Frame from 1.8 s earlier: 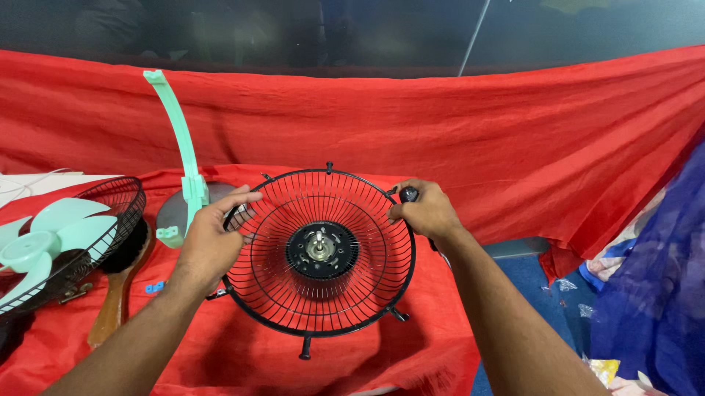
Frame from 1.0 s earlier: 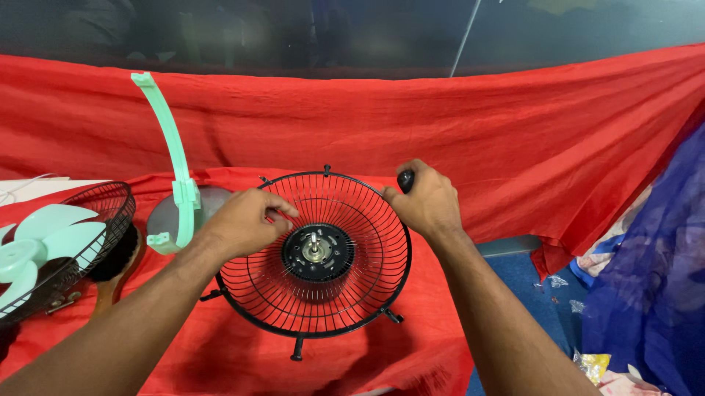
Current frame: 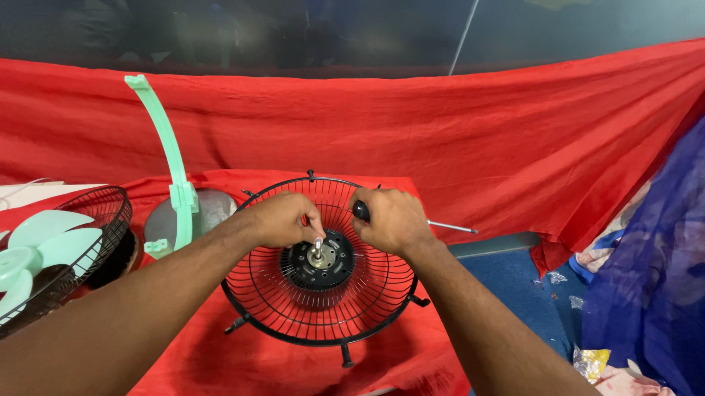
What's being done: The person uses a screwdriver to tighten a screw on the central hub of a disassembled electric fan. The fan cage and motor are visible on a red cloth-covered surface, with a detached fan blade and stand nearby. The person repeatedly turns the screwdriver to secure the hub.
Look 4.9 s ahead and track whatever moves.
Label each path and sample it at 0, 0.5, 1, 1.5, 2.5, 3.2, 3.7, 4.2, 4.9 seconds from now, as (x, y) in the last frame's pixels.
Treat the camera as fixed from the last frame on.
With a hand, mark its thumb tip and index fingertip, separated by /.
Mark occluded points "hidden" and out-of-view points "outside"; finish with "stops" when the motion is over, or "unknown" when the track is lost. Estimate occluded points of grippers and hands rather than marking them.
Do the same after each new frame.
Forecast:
black-handled screwdriver: (365, 211) (342, 195) (344, 136) (329, 183) (326, 186) (311, 171) (314, 174) (312, 176) (311, 183)
left hand: (315, 242)/(316, 239) (309, 242)/(310, 241) (314, 249)/(309, 241) (311, 251)/(309, 239) (305, 250)/(310, 238) (336, 247)/(333, 230) (318, 240)/(341, 231) stops
right hand: (360, 222)/(358, 208) (336, 209)/(335, 195) (324, 144)/(324, 126) (326, 165)/(331, 136) (320, 149)/(323, 142) (316, 122)/(302, 134) (319, 120)/(309, 141) (322, 117)/(308, 125) (310, 113)/(308, 143)

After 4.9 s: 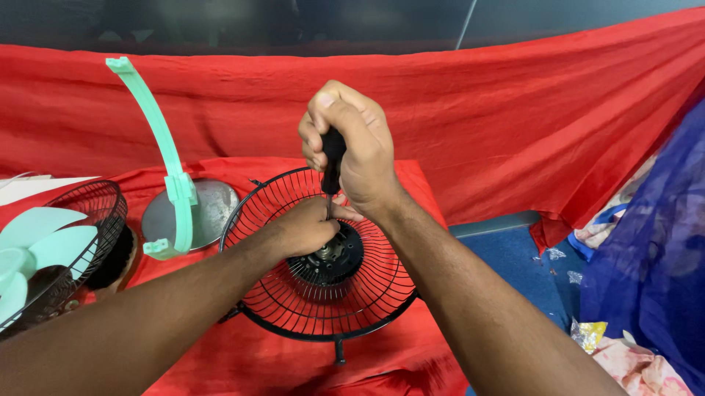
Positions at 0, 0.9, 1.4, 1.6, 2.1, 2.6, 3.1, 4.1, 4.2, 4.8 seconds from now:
black-handled screwdriver: (332, 176) (334, 174) (340, 174) (341, 172) (333, 167) (337, 174) (332, 147) (320, 149) (323, 153) (326, 167)
left hand: (332, 230)/(356, 220) (336, 237)/(360, 225) (339, 235)/(354, 224) (339, 234)/(360, 221) (339, 231)/(355, 223) (339, 234)/(357, 222) (338, 229)/(349, 221) (338, 230)/(337, 234) (340, 232)/(355, 228) (344, 233)/(363, 227)
right hand: (330, 98)/(327, 132) (324, 89)/(310, 123) (329, 112)/(315, 106) (332, 107)/(312, 110) (336, 89)/(326, 121) (335, 90)/(338, 130) (343, 80)/(319, 95) (319, 96)/(301, 113) (321, 96)/(306, 115) (300, 96)/(308, 106)

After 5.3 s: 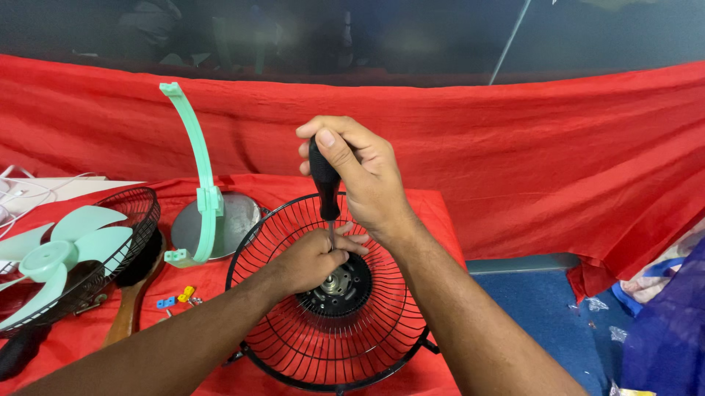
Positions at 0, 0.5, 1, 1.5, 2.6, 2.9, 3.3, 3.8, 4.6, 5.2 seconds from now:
black-handled screwdriver: (328, 198) (326, 193) (331, 194) (339, 194) (338, 192) (335, 187) (343, 191) (336, 194) (331, 202) (330, 202)
left hand: (343, 259)/(365, 255) (344, 255)/(365, 253) (344, 261)/(367, 257) (342, 261)/(365, 256) (342, 255)/(361, 255) (341, 253)/(355, 252) (337, 246)/(353, 244) (339, 250)/(350, 248) (331, 275)/(345, 255) (329, 279)/(346, 258)
right hand: (326, 133)/(303, 133) (294, 149)/(302, 140) (311, 141)/(308, 134) (361, 123)/(335, 134) (334, 112)/(331, 140) (343, 102)/(318, 117) (355, 107)/(337, 130) (304, 141)/(308, 119) (299, 177)/(300, 116) (317, 173)/(304, 133)

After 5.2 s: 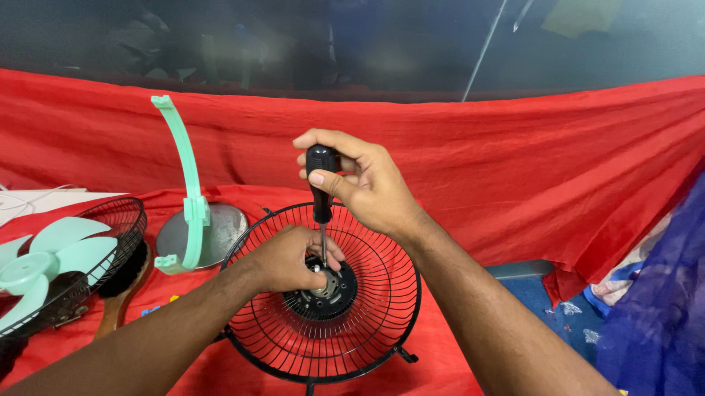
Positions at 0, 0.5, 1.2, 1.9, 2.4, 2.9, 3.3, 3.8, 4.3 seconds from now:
black-handled screwdriver: (322, 205) (320, 207) (322, 210) (312, 215) (329, 209) (325, 214) (329, 211) (324, 211) (323, 211)
left hand: (320, 282)/(337, 262) (325, 275)/(331, 246) (323, 276)/(333, 250) (322, 278)/(332, 252) (334, 259)/(333, 258) (324, 256)/(325, 262) (319, 264)/(328, 261) (338, 259)/(321, 261) (329, 270)/(333, 258)
right hand: (309, 178)/(297, 141) (294, 172)/(297, 142) (300, 164)/(305, 149) (302, 179)/(285, 164) (316, 171)/(316, 154) (332, 173)/(313, 153) (324, 167)/(320, 160) (308, 170)/(310, 157) (307, 169)/(305, 156)

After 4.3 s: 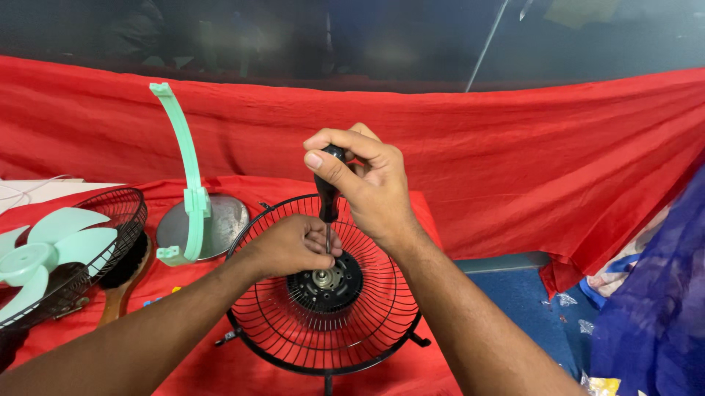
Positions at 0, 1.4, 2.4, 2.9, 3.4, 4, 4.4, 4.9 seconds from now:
black-handled screwdriver: (328, 204) (327, 199) (320, 206) (313, 212) (321, 213) (323, 209) (319, 209) (317, 212)
black wire fan cage with motor hub: (325, 282) (312, 271) (326, 283) stops
left hand: (331, 263)/(335, 251) (314, 263)/(307, 251) (331, 274)/(325, 257) (339, 272)/(330, 255) (328, 263)/(329, 256) (332, 266)/(339, 252) (330, 263)/(328, 261) (327, 267)/(321, 259)
right hand: (312, 161)/(310, 147) (317, 164)/(324, 139) (289, 182)/(292, 133) (301, 188)/(278, 154) (288, 180)/(290, 156) (320, 162)/(297, 149) (295, 175)/(292, 145) (295, 171)/(288, 151)

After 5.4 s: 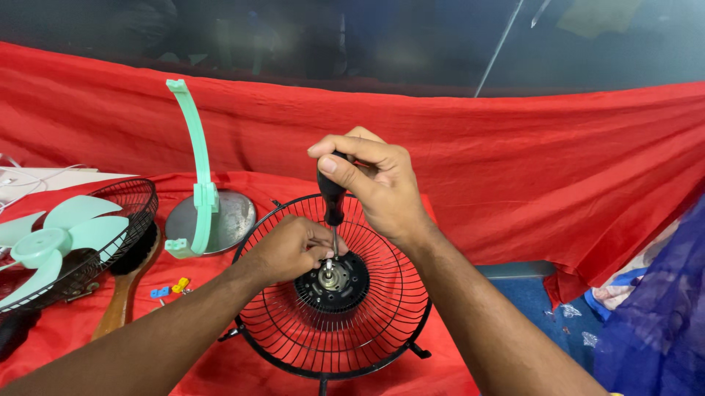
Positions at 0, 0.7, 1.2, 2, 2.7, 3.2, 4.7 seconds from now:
right hand: (326, 162)/(315, 154) (319, 165)/(319, 140) (345, 150)/(320, 139) (332, 149)/(321, 129) (321, 157)/(325, 128) (334, 168)/(328, 144) (332, 161)/(318, 135)

